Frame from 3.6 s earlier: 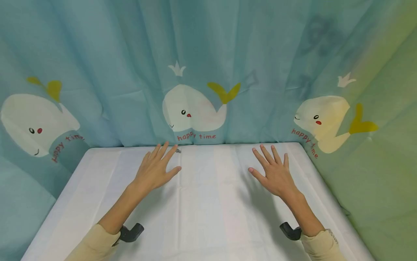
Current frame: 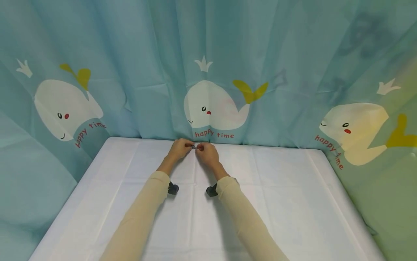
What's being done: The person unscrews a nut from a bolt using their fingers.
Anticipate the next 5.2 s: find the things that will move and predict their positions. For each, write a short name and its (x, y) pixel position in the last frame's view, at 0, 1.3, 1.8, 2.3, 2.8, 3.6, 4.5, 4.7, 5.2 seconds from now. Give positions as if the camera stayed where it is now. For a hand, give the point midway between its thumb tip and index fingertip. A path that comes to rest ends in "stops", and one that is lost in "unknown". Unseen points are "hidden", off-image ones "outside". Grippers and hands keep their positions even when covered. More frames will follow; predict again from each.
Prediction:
small silver bolt: (193, 146) (195, 146) (201, 150) (212, 154) (222, 158) (236, 163) stops
small silver nut: (194, 147) (196, 147) (202, 150) (214, 154) (224, 159) (238, 164) stops
left hand: (192, 146) (194, 147) (200, 150) (211, 155) (221, 160) (234, 164) stops
right hand: (196, 150) (197, 148) (204, 150) (215, 154) (226, 159) (239, 164) stops

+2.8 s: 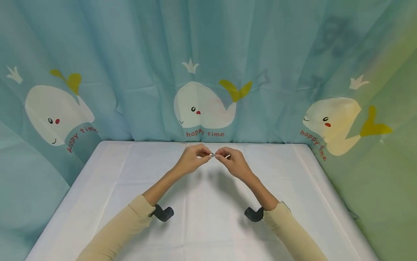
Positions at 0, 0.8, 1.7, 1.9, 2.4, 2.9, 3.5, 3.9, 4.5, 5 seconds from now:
small silver bolt: (212, 154) (224, 158) stops
small silver nut: (213, 154) (226, 158) stops
left hand: (211, 156) (224, 160) stops
right hand: (215, 156) (228, 159) stops

